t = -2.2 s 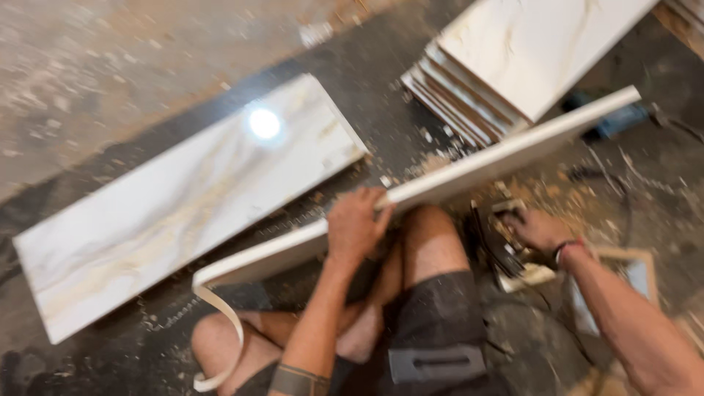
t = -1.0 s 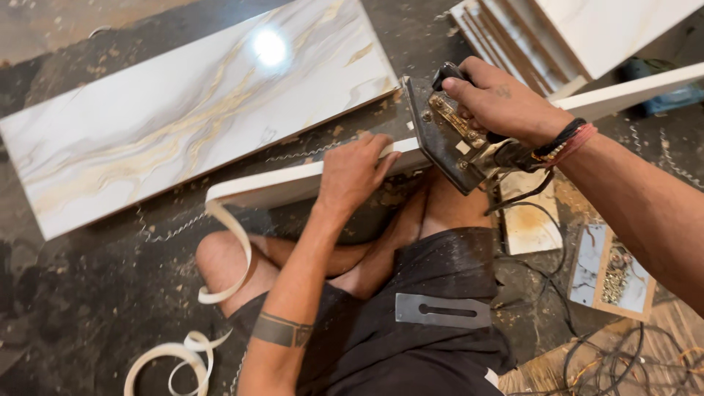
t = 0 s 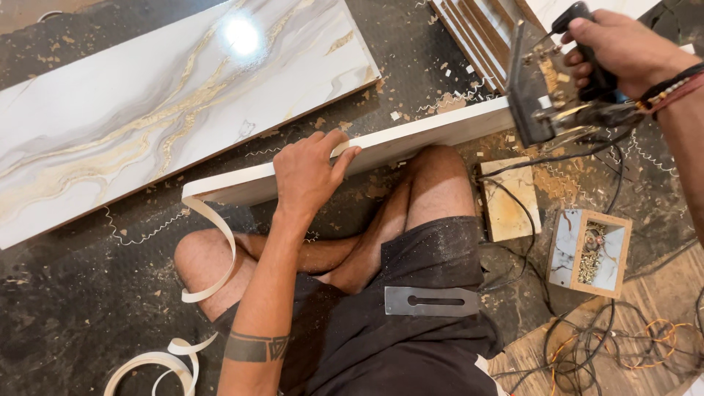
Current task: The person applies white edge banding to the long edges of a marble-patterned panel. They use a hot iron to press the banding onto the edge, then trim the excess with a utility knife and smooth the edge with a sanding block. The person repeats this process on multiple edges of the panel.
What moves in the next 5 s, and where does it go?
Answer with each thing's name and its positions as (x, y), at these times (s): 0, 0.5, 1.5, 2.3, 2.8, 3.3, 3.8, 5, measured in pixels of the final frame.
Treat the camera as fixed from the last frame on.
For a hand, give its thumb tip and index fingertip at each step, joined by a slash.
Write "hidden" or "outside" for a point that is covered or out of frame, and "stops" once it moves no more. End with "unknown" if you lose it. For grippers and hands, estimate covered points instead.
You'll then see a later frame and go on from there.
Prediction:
long marble-patterned panel: (429, 135) (434, 136) (416, 151) (427, 152) (410, 164) (409, 161) (409, 160) (394, 158)
black electric iron: (556, 86) (387, 130) (201, 189) (188, 199) (180, 202) (191, 198) (342, 151) (202, 216)
white edge banding strip: (229, 236) (229, 237) (222, 246) (224, 237) (175, 270) (141, 395) stops
left hand: (359, 149)/(342, 143) (346, 154)/(332, 146) (202, 185)/(198, 185) (214, 180)/(204, 192) (170, 174)/(166, 184) (202, 216)/(177, 193) (243, 191)/(231, 175) (238, 191)/(231, 176)
right hand: (572, 26)/(565, 40) (379, 81)/(386, 94) (192, 130)/(209, 136) (185, 132)/(201, 138) (182, 131)/(201, 138) (176, 138)/(201, 145) (338, 101)/(345, 109) (150, 174)/(180, 167)

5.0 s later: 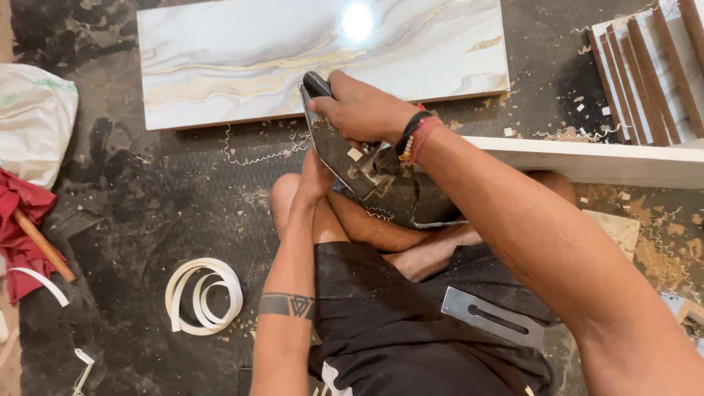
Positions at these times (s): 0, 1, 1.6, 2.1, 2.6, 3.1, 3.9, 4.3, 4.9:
long marble-patterned panel: (539, 160) (613, 155) (638, 171) (642, 153) (578, 140) (575, 146) (614, 151) (611, 154) (676, 146)
black electric iron: (347, 148) outside (648, 286) (628, 229) (645, 223) stops
left hand: (348, 149)/(347, 134) (336, 154)/(329, 135) (308, 156)/(306, 140) (311, 148)/(308, 134) (351, 155)/(344, 139) (338, 143)/(341, 121) (389, 96)/(371, 109) (502, 127)/(488, 108) (370, 129)/(358, 133)
right hand: (309, 101)/(328, 105) outside (641, 255)/(641, 252) (633, 205)/(648, 217) (561, 136)/(552, 119) (287, 147)/(280, 91) (596, 113)/(579, 119) (594, 107)/(581, 141) (374, 108)/(383, 107)

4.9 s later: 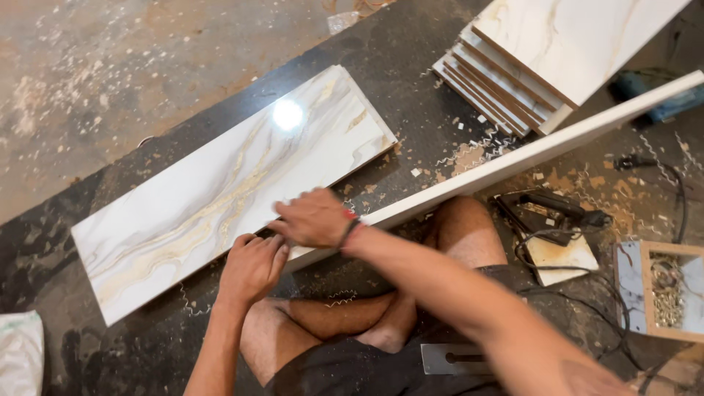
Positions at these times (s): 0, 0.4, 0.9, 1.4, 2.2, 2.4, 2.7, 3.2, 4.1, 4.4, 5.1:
long marble-patterned panel: (473, 185) (482, 182) (466, 185) (391, 219) (356, 239) (346, 244) (341, 243) (293, 269) (277, 276) (278, 275) (306, 267)
slotted metal plane blade: (456, 359) (456, 359) (456, 359) (456, 359) (456, 359) (456, 359) (456, 359) (456, 359) (417, 328) (404, 319) hidden
left hand: (284, 246)/(280, 250) (299, 228)/(291, 226) (392, 201)/(371, 204) (242, 253)/(235, 256) (472, 215)/(459, 157) (416, 232)/(420, 177) (306, 266)/(300, 225) (228, 315)/(187, 267) (413, 346)/(414, 345) (417, 331)/(418, 325) (320, 255)/(347, 232)
right hand: (283, 224)/(294, 216) (528, 98)/(524, 120) (503, 125)/(510, 141) (264, 268)/(280, 250) (500, 142)/(490, 128) (497, 144)/(489, 134) (432, 177)/(426, 161) (433, 178)/(424, 161) (430, 170)/(424, 166) (428, 171)/(424, 168) (487, 145)/(459, 145)

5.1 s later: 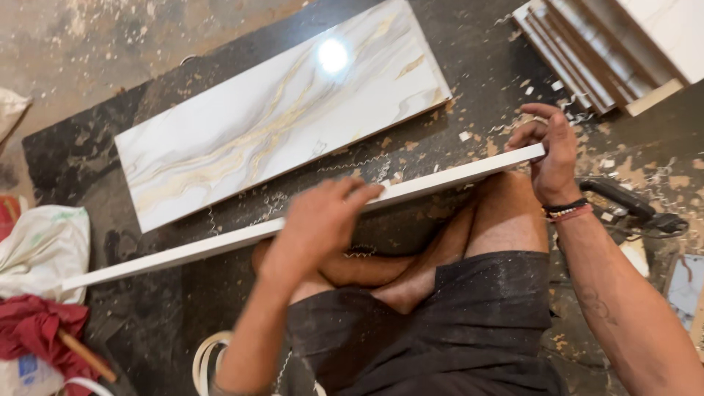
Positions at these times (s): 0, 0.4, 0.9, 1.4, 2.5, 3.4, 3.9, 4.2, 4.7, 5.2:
long marble-patterned panel: (330, 215) (338, 211) (363, 212) (338, 223) (316, 215) (359, 209) (385, 194) (364, 205) (386, 198) (369, 201)
slotted metal plane blade: hidden hidden (313, 173) (455, 119) (445, 121) (484, 146) (444, 159) (431, 167) (420, 161) (408, 153)
left hand: (347, 204)/(379, 186) (334, 200)/(349, 195) (372, 195)/(378, 193) (494, 153)/(501, 151) (353, 205)/(328, 156) (438, 189)/(418, 180) (388, 201)/(374, 173) (197, 258)/(138, 244) (164, 259)/(165, 250) (165, 257)/(168, 249)
right hand: (561, 114)/(525, 109) (551, 119)/(517, 124) (553, 124)/(512, 137) (552, 125)/(525, 99) (466, 107)/(464, 85) (502, 138)/(481, 143) (462, 140)/(447, 149) (483, 143)/(458, 148) (499, 148)/(479, 148) (431, 166)/(420, 165)

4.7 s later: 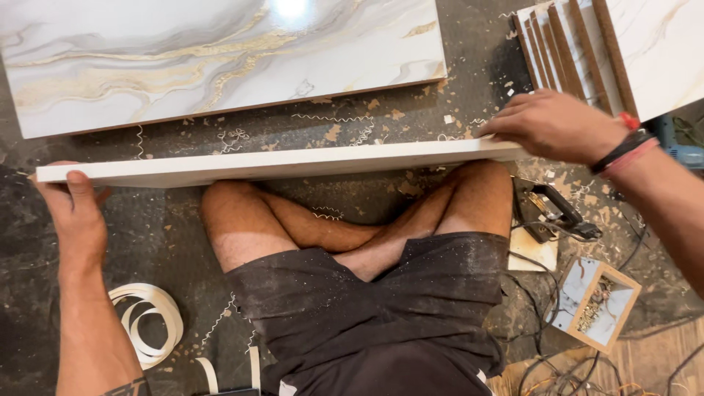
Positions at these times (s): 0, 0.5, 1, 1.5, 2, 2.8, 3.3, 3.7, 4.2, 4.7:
long marble-patterned panel: (368, 161) (353, 160) (340, 161) (295, 169) (278, 169) (282, 177) (288, 170) (359, 164) (394, 158) (393, 159)
slotted metal plane blade: (483, 118) (495, 104) (390, 93) (259, 82) (207, 70) (196, 99) (192, 81) (488, 182) (472, 300) hidden
left hand: (75, 175)/(69, 164) (78, 172)/(75, 164) (91, 165)/(78, 155) (105, 161)/(79, 148) (134, 162)/(82, 141) (156, 171)/(88, 149) (157, 170)/(91, 153) (1, 156)/(18, 155) (290, 177)/(290, 153) (277, 169)/(276, 152)
right hand: (500, 135)/(479, 130) (437, 136)/(423, 133) (322, 134)/(327, 135) (194, 135)/(202, 136) (139, 127)/(157, 127) (118, 149)/(124, 149) (176, 76)/(186, 73) (486, 162)/(478, 158) (472, 299)/(477, 290) (445, 265)/(464, 247)

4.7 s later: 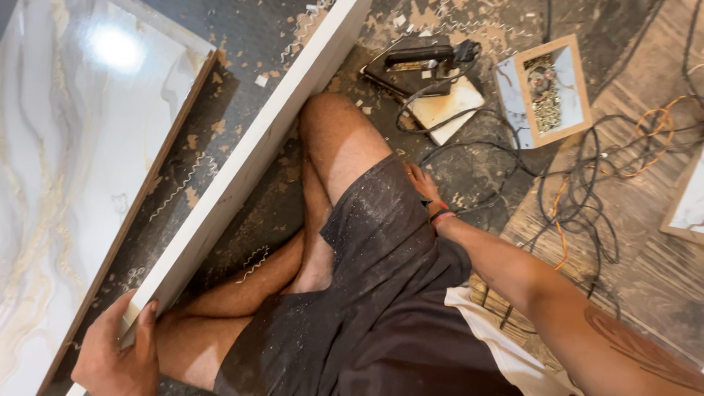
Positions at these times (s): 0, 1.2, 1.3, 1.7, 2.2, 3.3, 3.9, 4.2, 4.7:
long marble-patterned panel: (242, 176) (243, 175) (243, 170) (210, 213) (196, 221) (200, 225) (204, 228) (216, 212) (222, 205)
blue sanding pad: hidden (454, 193) (450, 166) (406, 154) (274, 127) outside outside (163, 281) (150, 288)
left hand: (150, 306)/(130, 298) (132, 335)/(110, 331) (135, 334)/(113, 329) (157, 296)/(130, 295) (187, 255)/(162, 255) (192, 256)/(159, 270) (181, 279)/(140, 301) (175, 290)/(102, 290) (154, 293)/(59, 281)
right hand: (394, 186)/(396, 156) (465, 186)/(470, 174) (463, 157)/(465, 138) (395, 179)/(410, 141) (284, 133)/(238, 117) (348, 40)/(307, 10) (347, 1)/outside (202, 291)/(174, 273) (180, 305)/(160, 297)

